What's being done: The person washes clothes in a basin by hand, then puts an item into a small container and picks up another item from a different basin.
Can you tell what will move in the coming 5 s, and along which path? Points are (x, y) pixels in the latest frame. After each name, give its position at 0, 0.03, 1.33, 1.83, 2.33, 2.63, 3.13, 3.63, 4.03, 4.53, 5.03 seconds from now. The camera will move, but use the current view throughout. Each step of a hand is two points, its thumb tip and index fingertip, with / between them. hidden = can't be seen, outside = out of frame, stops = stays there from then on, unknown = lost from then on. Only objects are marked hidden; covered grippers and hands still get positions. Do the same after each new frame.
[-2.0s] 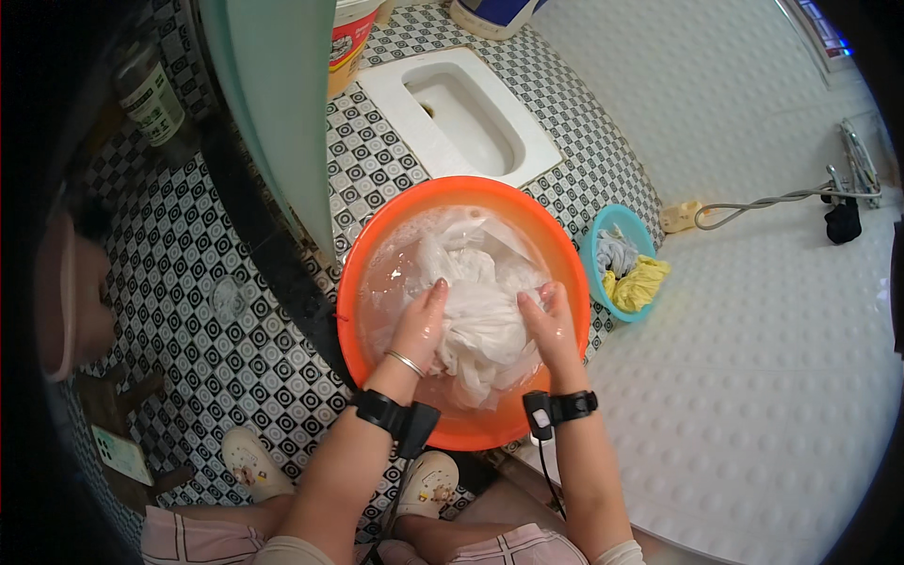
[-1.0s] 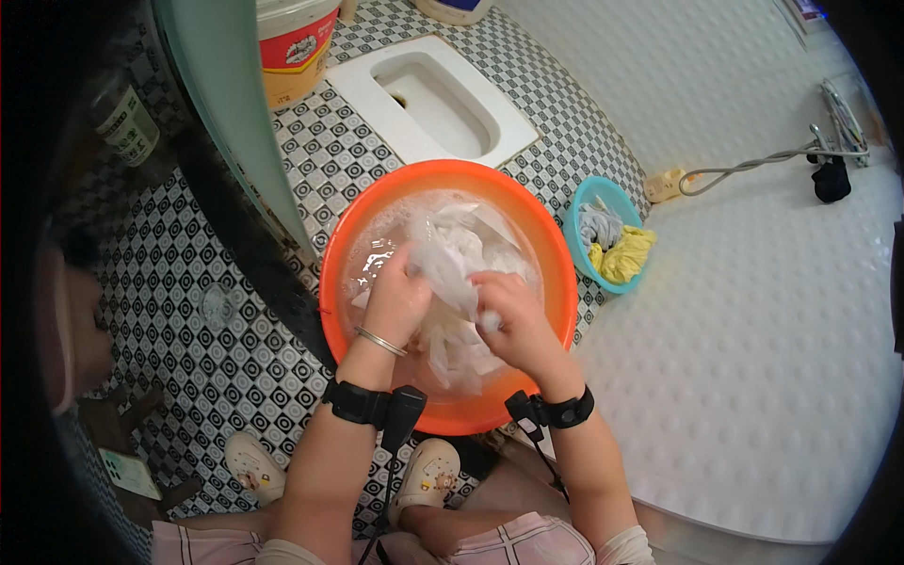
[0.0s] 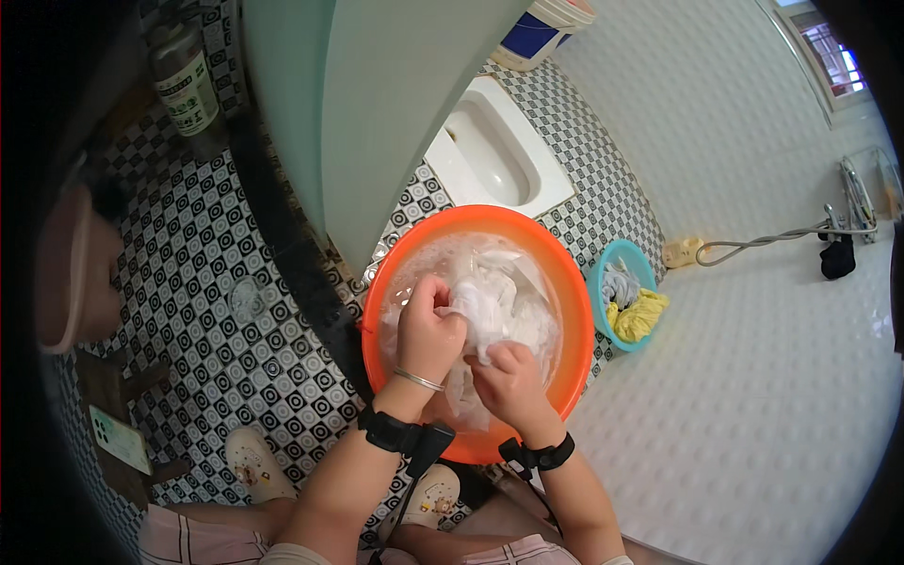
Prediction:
left hand: (455, 307)/(445, 299) (455, 307)/(444, 299) (409, 312)/(403, 301) (445, 377)/(442, 340) (455, 346)/(429, 347) (459, 348)/(463, 350) (449, 370)/(444, 327) (477, 383)/(476, 362) (491, 393)/(485, 372) (439, 323)/(448, 331) (466, 332)/(475, 338)
right hand: (481, 370)/(475, 353) (480, 372)/(472, 354) (433, 406)/(438, 366) (458, 401)/(457, 383) (459, 382)/(451, 370) (479, 372)/(472, 362) (467, 400)/(472, 358) (508, 388)/(516, 377) (520, 377)/(519, 362) (482, 381)/(488, 368) (503, 351)/(505, 347)

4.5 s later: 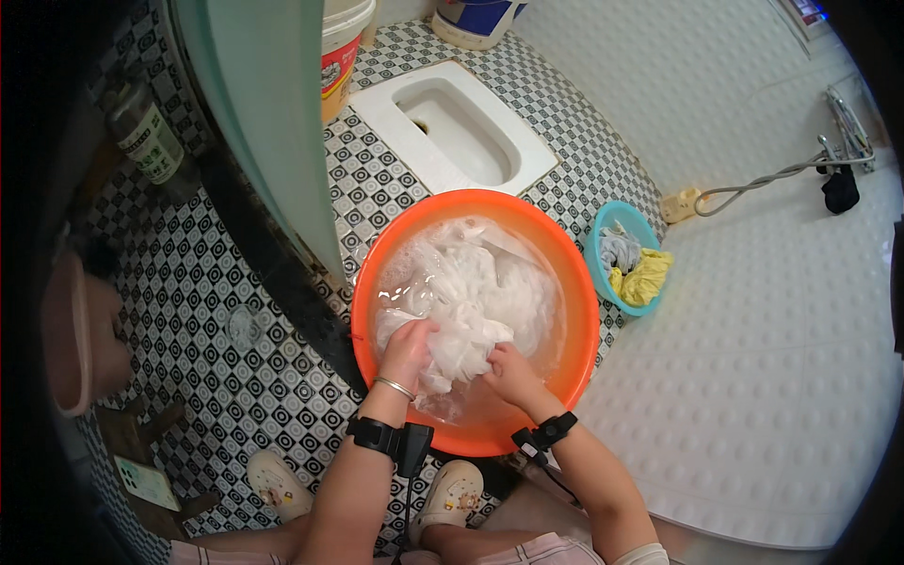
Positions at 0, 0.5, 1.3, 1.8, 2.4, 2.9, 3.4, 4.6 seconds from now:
white garment: (460, 304) (462, 287) (467, 294) (475, 289) (461, 293) (463, 292) (467, 296) (473, 298)
left hand: (428, 320)/(439, 327) (459, 324)/(470, 329) (432, 340)/(402, 325) (430, 336)/(421, 342) (445, 350)/(414, 324) (444, 373)/(435, 345) (432, 337)/(416, 322) (436, 362)/(431, 345)
right hand: (485, 371)/(490, 357) (498, 339)/(499, 334) (438, 391)/(433, 350) (454, 354)/(440, 327) (482, 371)/(481, 335) (470, 377)/(465, 367) (513, 345)/(514, 330) (533, 343)/(527, 337)

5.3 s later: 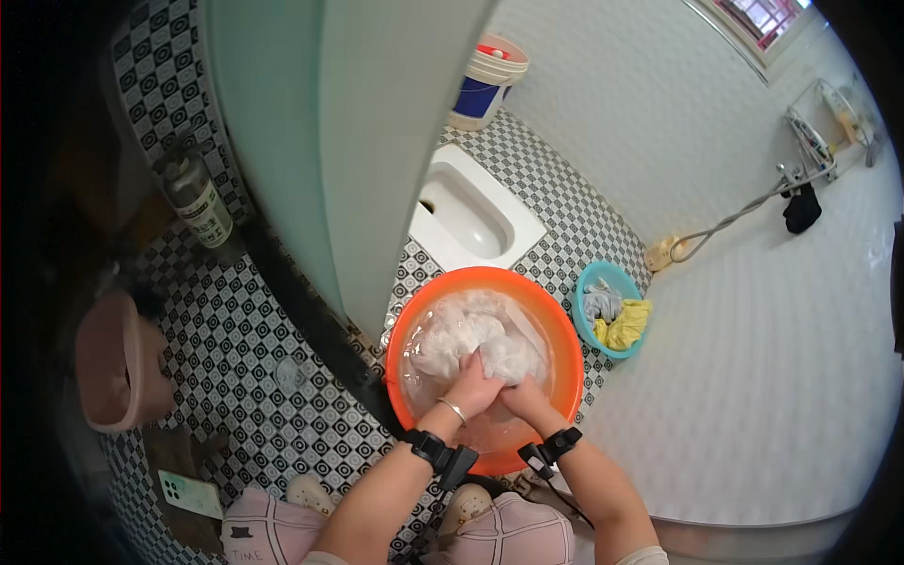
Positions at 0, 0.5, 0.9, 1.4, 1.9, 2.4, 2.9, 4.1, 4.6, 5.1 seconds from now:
white garment: (476, 343) (529, 329) (582, 295) (486, 341) (461, 359) (470, 366) stops
left hand: (497, 370)/(483, 339) (511, 377)/(481, 334) (509, 362)/(494, 335) (431, 352)/(425, 341) (461, 384)/(443, 352) (459, 380)/(447, 362) (452, 372)/(440, 365) (437, 374)/(418, 364) (466, 368)/(470, 378) (449, 372)/(458, 366)
right hand: (487, 383)/(485, 362) (587, 312)/(576, 306) (669, 237)/(653, 230) (552, 326)/(540, 308) (498, 409)/(500, 384) (557, 448)/(556, 448) (561, 449)/(561, 449) (488, 376)/(498, 360) (467, 376)/(467, 373) (489, 380)/(498, 357)

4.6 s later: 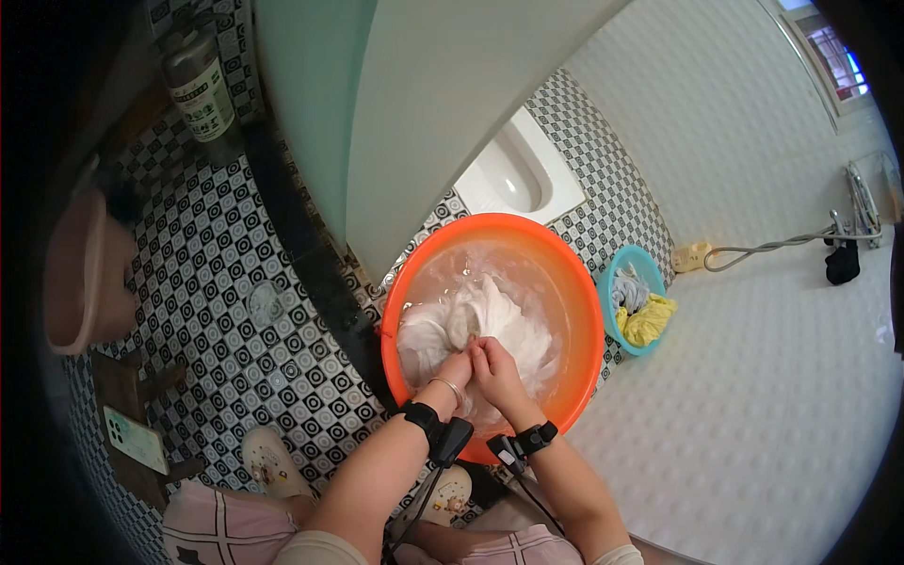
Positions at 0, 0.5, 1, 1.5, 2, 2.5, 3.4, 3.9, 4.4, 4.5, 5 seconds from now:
white garment: (477, 332) (476, 337) (478, 339) (474, 345) (472, 345) (484, 357) (497, 352) (498, 345) (487, 349) (485, 344) (505, 347)
left hand: (476, 339)/(475, 350) (455, 339)/(466, 334) (458, 333)/(471, 340) (469, 334)/(476, 338) (454, 326)/(456, 333) (477, 323)/(477, 335) (484, 326)/(474, 313) (469, 325)/(475, 323) (464, 315)/(464, 306) (451, 308)/(450, 296) (471, 328)/(482, 331)
right hand: (478, 350)/(478, 346) (500, 359)/(515, 333) (479, 344)/(485, 347) (489, 364)/(504, 317) (469, 362)/(475, 344) (487, 366)/(489, 350) (482, 365)/(488, 337) (474, 362)/(480, 354) (482, 372)/(493, 358) (490, 378)/(499, 360) (476, 364)/(485, 355)

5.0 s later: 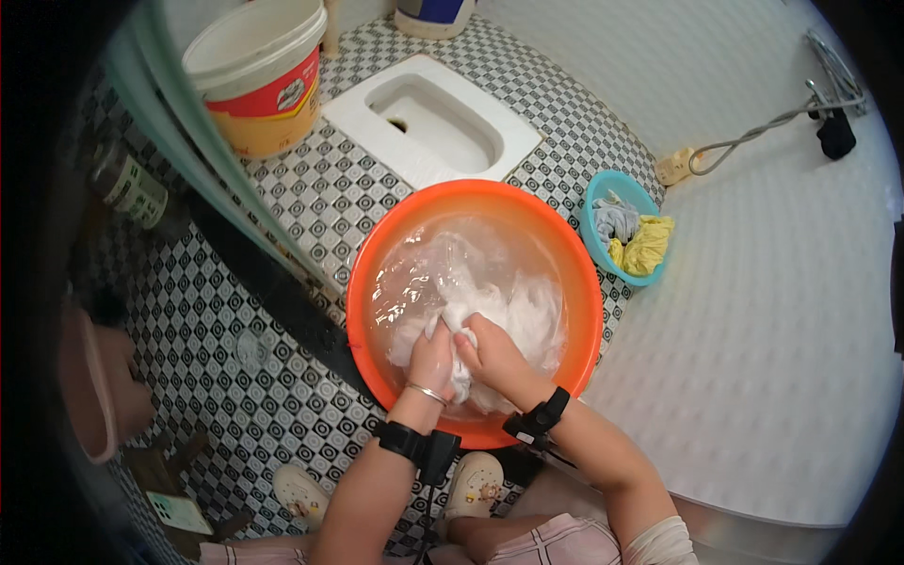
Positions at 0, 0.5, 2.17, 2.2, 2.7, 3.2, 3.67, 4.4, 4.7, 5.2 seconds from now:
white garment: (477, 322) (465, 326) (446, 300) (447, 300) (457, 298) (460, 293) (446, 303) stops
left hand: (437, 312)/(452, 311) (420, 326)/(407, 302) (449, 319)/(442, 318) (451, 322)/(439, 318) (450, 368)/(436, 326) (434, 327)/(420, 310) (446, 332)/(421, 314) (438, 327)/(424, 286) (447, 335)/(441, 296) (431, 318)/(414, 287)
right hand: (448, 350)/(456, 337) (462, 390)/(473, 341) (480, 326)/(475, 308) (491, 320)/(489, 301) (456, 381)/(462, 334) (479, 337)/(476, 315) (474, 334)/(477, 308) (491, 334)/(501, 287) (476, 348)/(487, 311) (495, 331)/(497, 312)

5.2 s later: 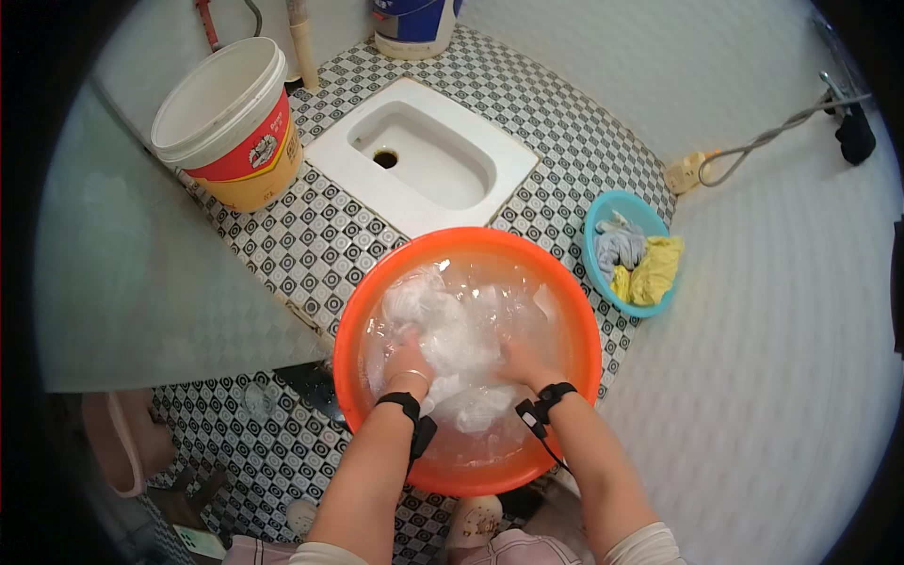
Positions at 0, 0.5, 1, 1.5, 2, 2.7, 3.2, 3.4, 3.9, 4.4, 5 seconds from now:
white garment: (452, 342) (441, 349) (458, 359) (452, 343) (442, 339) (476, 356) (476, 346) (446, 369) (454, 352) (481, 378) (423, 388)
small white cup: (573, 458) (573, 458) (573, 458) (573, 458) (573, 458) (573, 458) (573, 458) (573, 458) (573, 458) (569, 451) (526, 461)
left hand: (431, 363)/(413, 332) (444, 378)/(433, 361) (418, 381)/(407, 352) (445, 400)/(444, 352) (434, 384)/(425, 354) (407, 351)/(399, 334) (408, 362)/(400, 329) (405, 382)/(401, 360) (475, 420)/(471, 384) (451, 447)/(467, 406) (349, 456)/(361, 417)
right hand: (499, 370)/(502, 350) (475, 387)/(471, 368) (528, 361)/(529, 338) (465, 395)/(474, 348) (483, 375)/(483, 347) (578, 318)/(582, 310) (615, 280)/(618, 272) (521, 335)/(515, 308) (582, 381)/(597, 358) (556, 456)/(578, 428) (563, 463)/(560, 400)

